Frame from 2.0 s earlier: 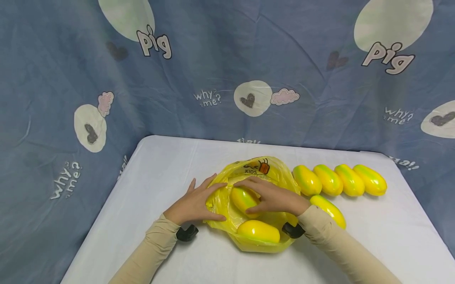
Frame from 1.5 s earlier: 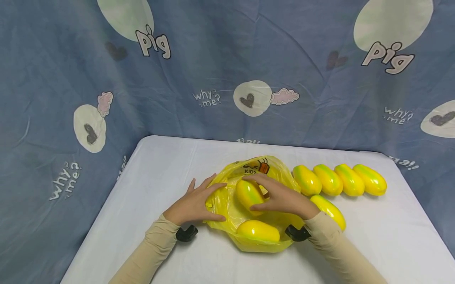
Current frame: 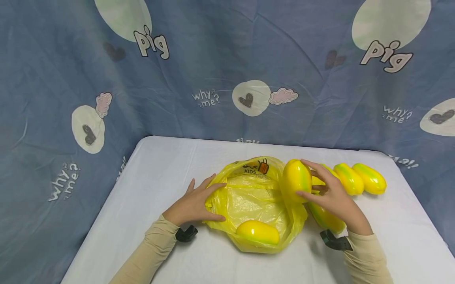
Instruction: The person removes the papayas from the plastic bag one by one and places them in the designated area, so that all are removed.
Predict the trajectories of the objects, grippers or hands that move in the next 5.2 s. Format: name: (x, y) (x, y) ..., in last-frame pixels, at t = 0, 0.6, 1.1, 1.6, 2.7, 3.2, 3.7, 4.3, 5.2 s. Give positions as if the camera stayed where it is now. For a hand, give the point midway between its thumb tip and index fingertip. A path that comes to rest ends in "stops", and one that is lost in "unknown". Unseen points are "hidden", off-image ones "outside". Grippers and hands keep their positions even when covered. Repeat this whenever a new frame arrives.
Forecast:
yellow papaya: (297, 181) (318, 183) (338, 187) (347, 193) (349, 212) stops
right hand: (292, 176) (312, 179) (334, 182) (342, 188) (341, 206) (340, 206) (341, 205) (344, 198) (318, 193)

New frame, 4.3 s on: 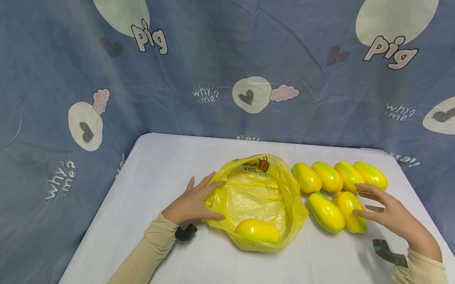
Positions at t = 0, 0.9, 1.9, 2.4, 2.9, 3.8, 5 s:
yellow papaya: (257, 232) (257, 232) (257, 232) (257, 232) (257, 232) (253, 228) (256, 211)
right hand: (345, 197) (318, 192) (274, 200) (264, 203) (251, 221) (244, 225) (246, 214)

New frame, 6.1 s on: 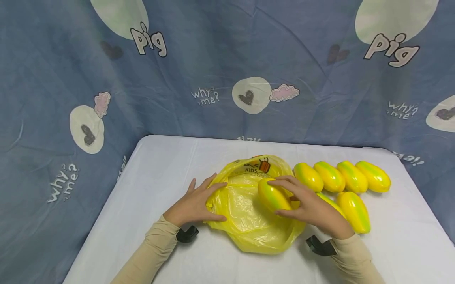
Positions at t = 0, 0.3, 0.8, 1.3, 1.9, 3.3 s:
yellow papaya: (274, 197) (286, 189) (308, 182) (330, 178) (358, 181) (382, 207)
right hand: (264, 197) (276, 190) (300, 181) (323, 177) (353, 178) (373, 200)

